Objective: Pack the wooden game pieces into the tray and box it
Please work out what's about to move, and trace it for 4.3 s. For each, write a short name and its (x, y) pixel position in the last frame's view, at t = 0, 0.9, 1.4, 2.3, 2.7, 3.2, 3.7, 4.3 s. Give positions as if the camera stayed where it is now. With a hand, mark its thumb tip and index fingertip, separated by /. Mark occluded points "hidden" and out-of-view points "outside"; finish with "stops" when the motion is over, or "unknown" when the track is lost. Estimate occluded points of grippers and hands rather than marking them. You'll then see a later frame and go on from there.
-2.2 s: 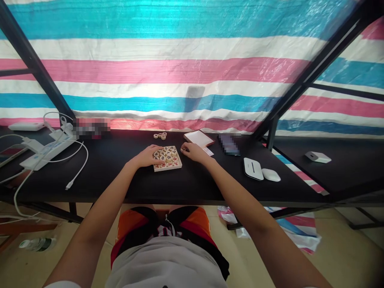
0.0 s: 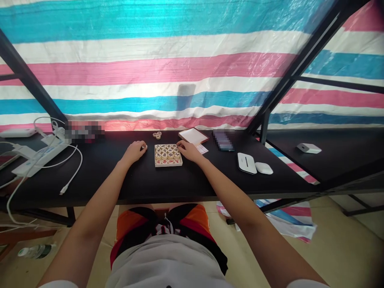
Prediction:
round wooden game piece: (158, 137) (158, 137) (158, 137) (148, 145) (155, 148) (164, 160) hidden hidden
left hand: (146, 149)/(146, 148) (163, 162)/(162, 162) (148, 142)/(156, 137) (149, 148)/(148, 147) (160, 150)/(159, 148) (167, 163)/(167, 164) (155, 142)/(157, 145) (150, 140)/(153, 136)

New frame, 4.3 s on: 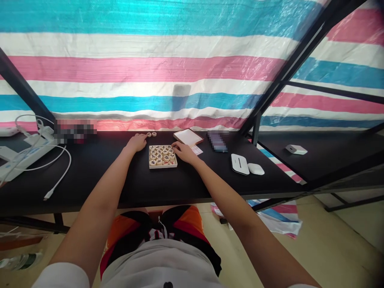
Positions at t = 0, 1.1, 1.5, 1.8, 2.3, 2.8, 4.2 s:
round wooden game piece: (149, 134) hidden hidden hidden hidden (139, 148) (170, 165)
round wooden game piece: (154, 133) (155, 134) (154, 134) (152, 136) (149, 141) (146, 147) (146, 147)
left hand: (145, 141)/(148, 136) (152, 139)/(157, 135) (153, 139)/(157, 129) (152, 140)/(155, 132) (141, 148)/(145, 143) (141, 148)/(144, 142) (171, 168)/(175, 166)
right hand: (173, 148)/(171, 148) (173, 148)/(170, 147) (173, 147)/(170, 147) (173, 148)/(170, 147) (170, 146)/(168, 146) (165, 160)/(164, 144) (169, 148)/(166, 147)

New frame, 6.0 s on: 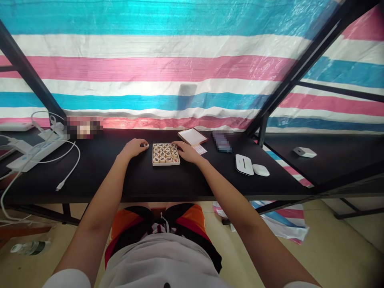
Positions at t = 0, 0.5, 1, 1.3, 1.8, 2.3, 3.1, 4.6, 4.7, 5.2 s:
folded white and red game sheet: (200, 149) (200, 149) (200, 149) (200, 149) (200, 149) (192, 150) (188, 152) (183, 147) (183, 146) (175, 146)
left hand: (147, 147)/(148, 145) (143, 144)/(143, 143) (175, 161)/(177, 161) (175, 161)/(174, 162) (178, 166)/(179, 164) (173, 153)/(175, 150) (154, 143)/(156, 143) (158, 145)/(159, 147) (158, 145)/(159, 146) (163, 147)/(164, 147)
right hand: (179, 151)/(170, 143) (177, 153)/(171, 143) (177, 152)/(171, 145) (177, 152)/(171, 145) (184, 140)/(181, 138) (195, 144)/(196, 144) (184, 149)/(192, 140) (184, 147)/(182, 147) (185, 146)/(184, 148) (178, 147)/(175, 144)

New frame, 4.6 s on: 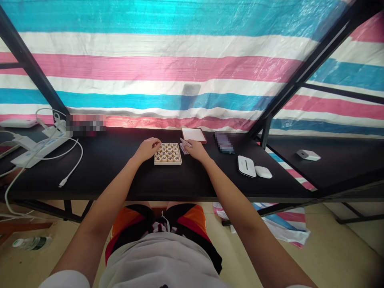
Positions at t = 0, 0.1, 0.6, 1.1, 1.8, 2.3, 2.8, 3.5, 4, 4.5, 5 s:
folded white and red game sheet: (185, 146) (186, 145) (178, 145) (175, 145) (169, 142) (169, 145) (167, 145) (170, 147) (169, 153) stops
left hand: (160, 144)/(161, 146) (160, 144)/(161, 146) (166, 146)/(166, 146) (170, 147)/(168, 151) (163, 143)/(164, 146) (163, 145)/(161, 136) (165, 144)/(164, 142) (165, 149)/(166, 148) (165, 151)/(165, 151) (164, 150)/(164, 149) (163, 149)/(164, 146)
right hand: (186, 146)/(184, 146) (187, 145)/(186, 148) (181, 147)/(178, 143) (176, 147)/(175, 146) (179, 142)/(174, 143) (179, 146)/(172, 142) (176, 147)/(170, 143) (178, 146)/(174, 148) (180, 149)/(174, 152) (184, 145)/(182, 142) (183, 147)/(185, 139)

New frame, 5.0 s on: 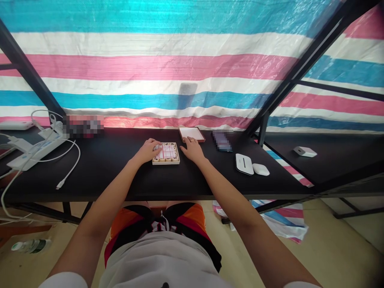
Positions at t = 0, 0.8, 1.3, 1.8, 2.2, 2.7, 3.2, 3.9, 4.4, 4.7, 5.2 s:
printed yellow box lid: (191, 134) (188, 137) (179, 127) (173, 132) (168, 136) (167, 143) (166, 149) stops
left hand: (161, 149)/(162, 146) (161, 149)/(162, 145) (160, 142)/(160, 138) (159, 139)/(158, 132) (156, 135)/(155, 141) (155, 137)/(150, 147) (156, 144)/(150, 154) stops
right hand: (181, 147)/(183, 138) (187, 146)/(186, 145) (187, 138)/(185, 139) (182, 138)/(178, 137) (176, 142)/(181, 128) (177, 143)/(176, 135) (175, 148)/(173, 143) stops

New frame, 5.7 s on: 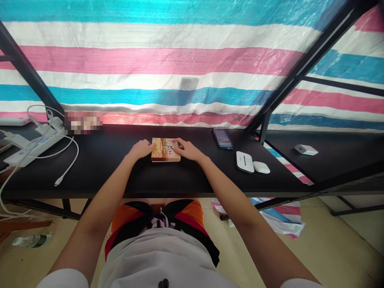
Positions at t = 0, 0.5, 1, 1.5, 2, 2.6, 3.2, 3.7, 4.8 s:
printed yellow box lid: (166, 149) (166, 150) (165, 150) (166, 152) (167, 153) (162, 142) (164, 141) (159, 135) (168, 136)
left hand: (155, 144)/(150, 152) (155, 146)/(150, 152) (155, 142)/(153, 136) (159, 144)/(155, 149) (162, 144)/(156, 151) (157, 137)/(155, 138) (160, 141)/(160, 140) (156, 134)/(152, 132) (156, 137)/(155, 131)
right hand: (174, 149)/(172, 143) (174, 149)/(172, 143) (174, 150)/(173, 142) (174, 147)/(175, 139) (175, 142)/(174, 140) (174, 141)/(173, 139) (175, 140)/(174, 137) (171, 144)/(169, 138) (174, 140)/(175, 135)

